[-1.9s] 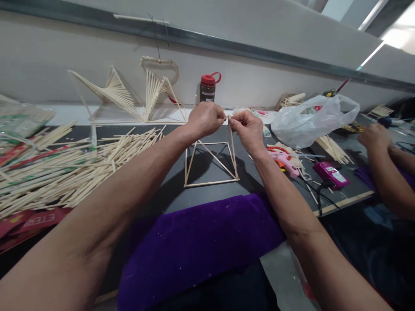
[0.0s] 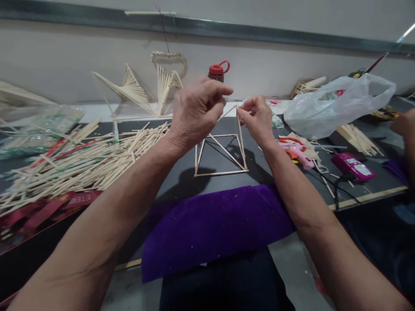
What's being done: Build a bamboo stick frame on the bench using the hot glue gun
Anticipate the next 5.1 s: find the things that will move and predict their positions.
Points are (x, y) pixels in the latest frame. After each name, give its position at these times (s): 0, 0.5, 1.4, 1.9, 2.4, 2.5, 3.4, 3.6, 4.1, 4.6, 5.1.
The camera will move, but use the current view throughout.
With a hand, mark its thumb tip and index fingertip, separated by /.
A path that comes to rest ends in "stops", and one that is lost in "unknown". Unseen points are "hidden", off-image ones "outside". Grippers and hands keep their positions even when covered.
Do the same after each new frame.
left hand: (220, 100)/(226, 94) (201, 143)/(202, 142) (205, 148)/(207, 143) (206, 150)/(206, 146) (205, 151)/(206, 147) stops
right hand: (235, 107)/(244, 107) (235, 108)/(242, 106) (237, 106)/(244, 106) (239, 108)/(245, 107) (244, 102)/(246, 102) (246, 102)/(246, 102) (247, 114)/(245, 116) (243, 120)/(241, 123) (252, 108)/(256, 116) (246, 99)/(241, 99) (238, 102)/(235, 100)

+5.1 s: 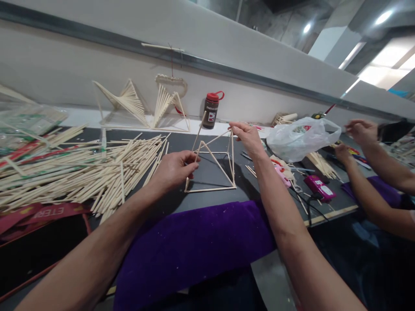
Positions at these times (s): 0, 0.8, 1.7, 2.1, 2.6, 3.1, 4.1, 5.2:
left hand: (199, 166)/(199, 166) (198, 165)/(199, 164) (200, 167)/(201, 163) (202, 166)/(202, 163) (201, 169)/(202, 165) (197, 180)/(200, 177) (192, 194)/(196, 191) (191, 193)/(195, 189)
right hand: (232, 128)/(229, 125) (230, 132)/(232, 124) (239, 132)/(241, 126) (245, 174)/(246, 172) (237, 189)/(239, 184) (237, 189)/(238, 183) (237, 190)/(237, 186) (235, 190)/(236, 186)

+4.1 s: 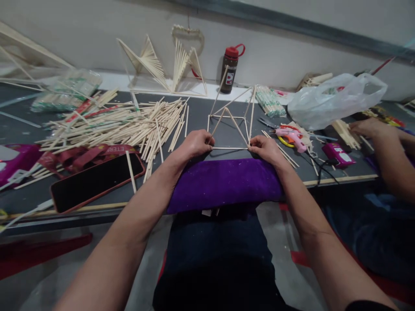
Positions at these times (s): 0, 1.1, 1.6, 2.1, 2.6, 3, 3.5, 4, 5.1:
pink hot glue gun: (292, 136) (292, 136) (292, 136) (292, 136) (292, 136) (292, 136) (293, 133) (327, 128) (278, 144)
right hand: (249, 148)/(249, 146) (247, 148)/(248, 146) (247, 148)/(248, 145) (248, 148)/(248, 145) (251, 149)/(249, 145) (257, 144)/(254, 143) (291, 142)/(296, 144) (318, 142)/(317, 137) (275, 152)/(277, 153)

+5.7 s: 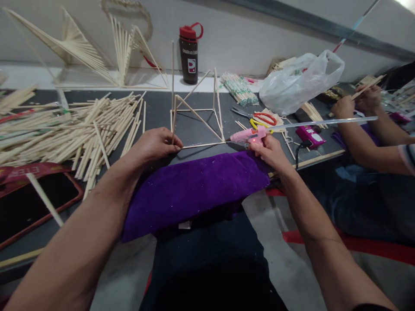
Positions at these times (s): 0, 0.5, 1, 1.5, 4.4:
pink hot glue gun: (252, 136) (249, 136) (250, 137) (250, 137) (279, 111)
right hand: (251, 145)/(254, 146) (248, 144)/(252, 147) (250, 146)/(255, 148) (250, 146)/(257, 150) (277, 130)/(275, 121)

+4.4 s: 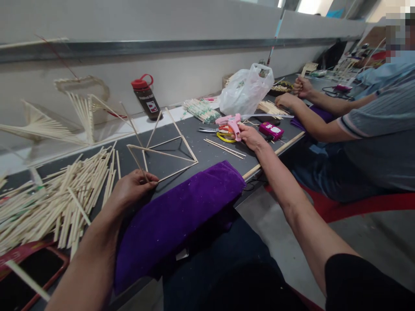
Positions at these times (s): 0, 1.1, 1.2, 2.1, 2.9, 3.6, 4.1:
right hand: (238, 138)/(234, 131) (187, 164)/(185, 163) (187, 164)/(185, 163) (188, 161)/(187, 162) (201, 164)/(201, 162) stops

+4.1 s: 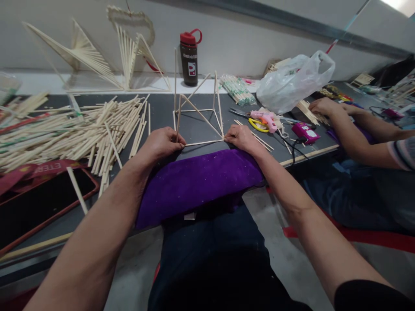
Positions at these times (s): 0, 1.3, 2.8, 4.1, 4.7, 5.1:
single bamboo stick: (176, 90) (194, 112) stops
left hand: (181, 147)/(183, 148) (224, 140)/(219, 132) (222, 139)/(221, 136) (222, 139)/(221, 136) (223, 138)/(220, 134) (220, 138)/(219, 134)
right hand: (225, 139)/(224, 142) (224, 138)/(221, 140) (225, 137)/(221, 139) (222, 138)/(220, 139) (228, 136)/(221, 137) (233, 126)/(225, 127)

